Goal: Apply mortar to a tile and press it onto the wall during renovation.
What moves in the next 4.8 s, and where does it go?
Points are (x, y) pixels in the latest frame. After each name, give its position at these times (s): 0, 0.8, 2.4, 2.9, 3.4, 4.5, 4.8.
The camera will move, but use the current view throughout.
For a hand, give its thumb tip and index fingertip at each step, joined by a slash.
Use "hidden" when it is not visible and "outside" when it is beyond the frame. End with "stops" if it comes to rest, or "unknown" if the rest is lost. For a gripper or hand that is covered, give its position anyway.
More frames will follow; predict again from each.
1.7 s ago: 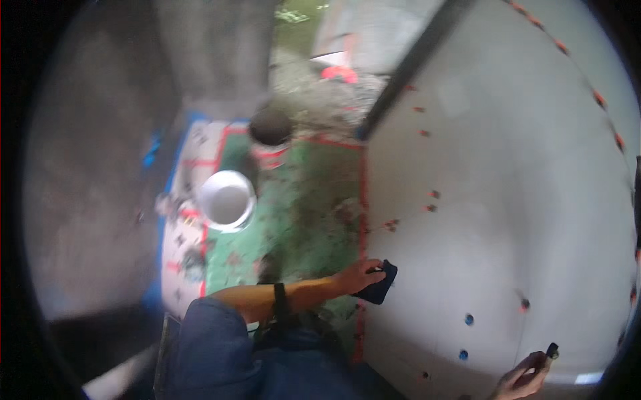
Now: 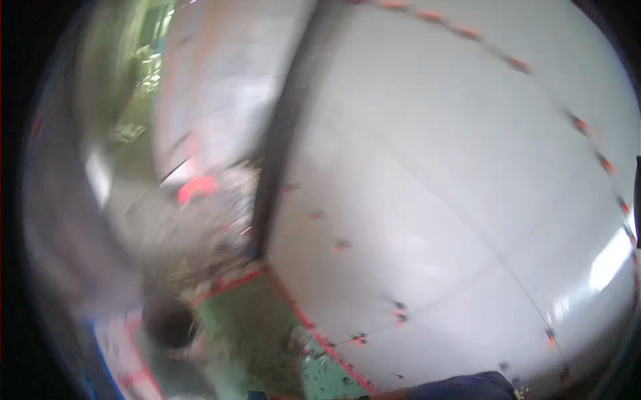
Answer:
blue cloth: hidden (565, 209) hidden (589, 139) (605, 184) (491, 253) (443, 309)
left hand: outside (402, 398)/(404, 384) (384, 302)/(383, 295) (377, 319)/(380, 313) (335, 334)/(340, 327) (355, 317)/(359, 303) (420, 321)/(422, 309)
right hand: outside/(266, 384) (555, 233)/(571, 203) unknown

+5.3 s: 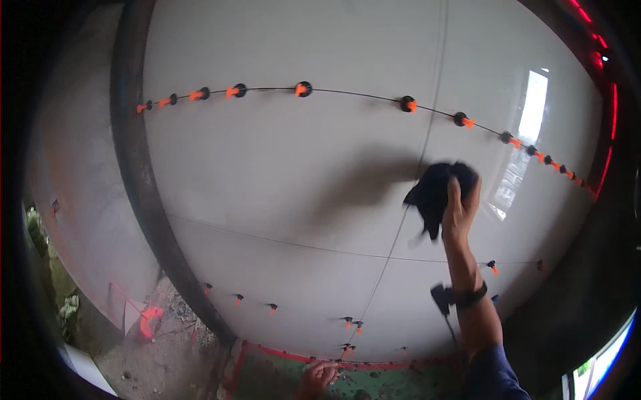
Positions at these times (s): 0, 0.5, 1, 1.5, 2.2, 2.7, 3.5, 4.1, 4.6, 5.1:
blue cloth: (438, 194) (439, 141) (459, 146) (526, 181) (577, 244) (526, 318) (582, 206) (591, 196) (596, 173) (604, 110)
left hand: (337, 373)/(334, 366) (333, 375)/(331, 368) (319, 373)/(320, 370) (336, 361)/(337, 359) (486, 296)/(481, 290) (521, 324)/(516, 322) (524, 319)/(516, 318) (530, 314)/(522, 313) (518, 315)/(513, 313) (516, 308)/(511, 304)
right hand: (453, 178)/(457, 169) (421, 148)/(426, 127) (443, 165)/(450, 147) (515, 186)/(528, 170) (582, 240)/(582, 236) (538, 308)/(532, 313) (576, 209)/(578, 206) (586, 189)/(591, 183) (593, 165)/(598, 158) (601, 102)/(603, 98)

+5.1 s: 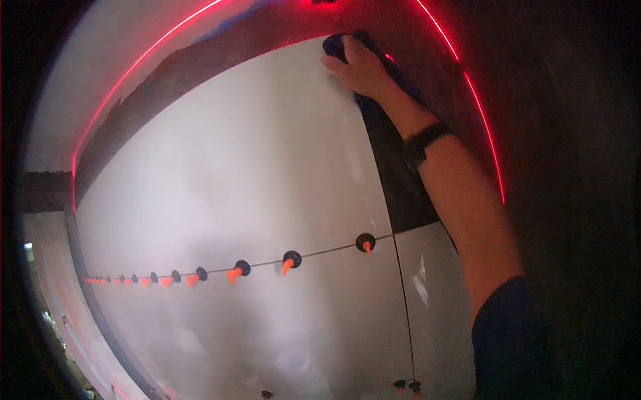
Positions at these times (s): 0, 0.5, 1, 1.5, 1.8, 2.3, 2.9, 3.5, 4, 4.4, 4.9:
blue cloth: (359, 55) (538, 151) hidden hidden hidden hidden hidden hidden hidden hidden hidden
left hand: outside outside/(284, 387) (269, 181)/(273, 138) (290, 155)/(295, 115) (285, 123)/(281, 88) (284, 69)/(261, 48) (277, 70)/(257, 48) (273, 36)/(248, 53) (264, 35)/(237, 47) (299, 43)/(282, 45) (316, 25)/(300, 29)
right hand: (324, 59)/(341, 44) (532, 142)/(556, 117) (480, 304)/(485, 289) (417, 303)/(419, 292) (406, 306)/(407, 295) (399, 315)/(399, 305) (391, 341)/(389, 331) (383, 349)/(380, 340) (382, 363)/(379, 354) (372, 371)/(369, 363) (365, 380)/(361, 373)

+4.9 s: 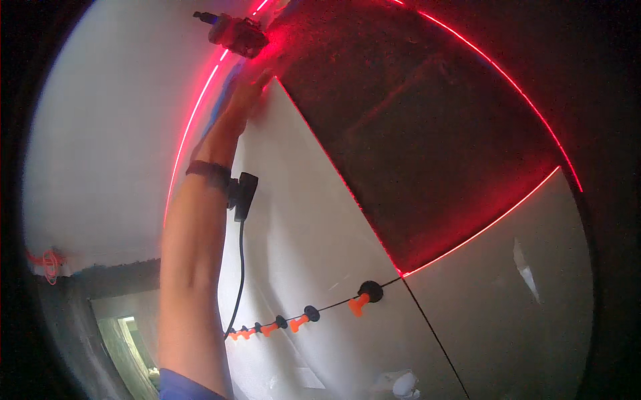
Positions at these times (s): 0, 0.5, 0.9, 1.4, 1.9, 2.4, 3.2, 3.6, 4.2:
left hand: (269, 71)/(267, 81) (235, 132)/(227, 125) (253, 141)/(235, 125) (213, 223)/(200, 215) (201, 250)/(187, 244) (200, 243)/(183, 238) (186, 247)/(173, 245) outside outside

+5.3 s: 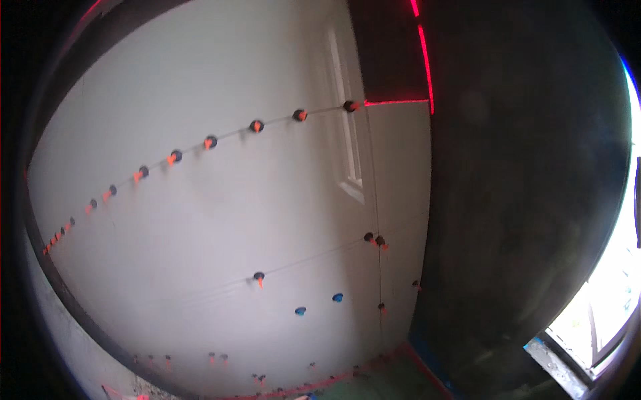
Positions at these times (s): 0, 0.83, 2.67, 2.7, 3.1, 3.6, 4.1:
left hand: outside/(300, 394) outside outside outside outside unknown
right hand: outside outside (166, 383)/(169, 383) (162, 381)/(166, 381) (128, 398)/(133, 399) unknown

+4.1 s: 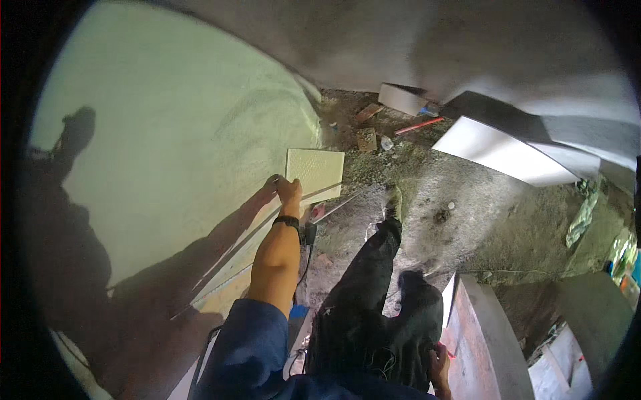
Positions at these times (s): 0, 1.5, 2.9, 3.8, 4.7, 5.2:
rectangular tile with textured beige back: (314, 176) (331, 193) (212, 317) (148, 213) (167, 216) (185, 198)
left hand: (295, 179)/(278, 175) (318, 241)/(300, 246) (196, 350)/(203, 346) (134, 232)/(137, 227) (138, 211)/(143, 206) (160, 169)/(164, 162)
right hand: (432, 351)/(435, 347) (458, 288)/(460, 277) (193, 285)/(204, 282) (181, 270)/(189, 273) (178, 228)/(185, 226) (178, 226)/(183, 226)

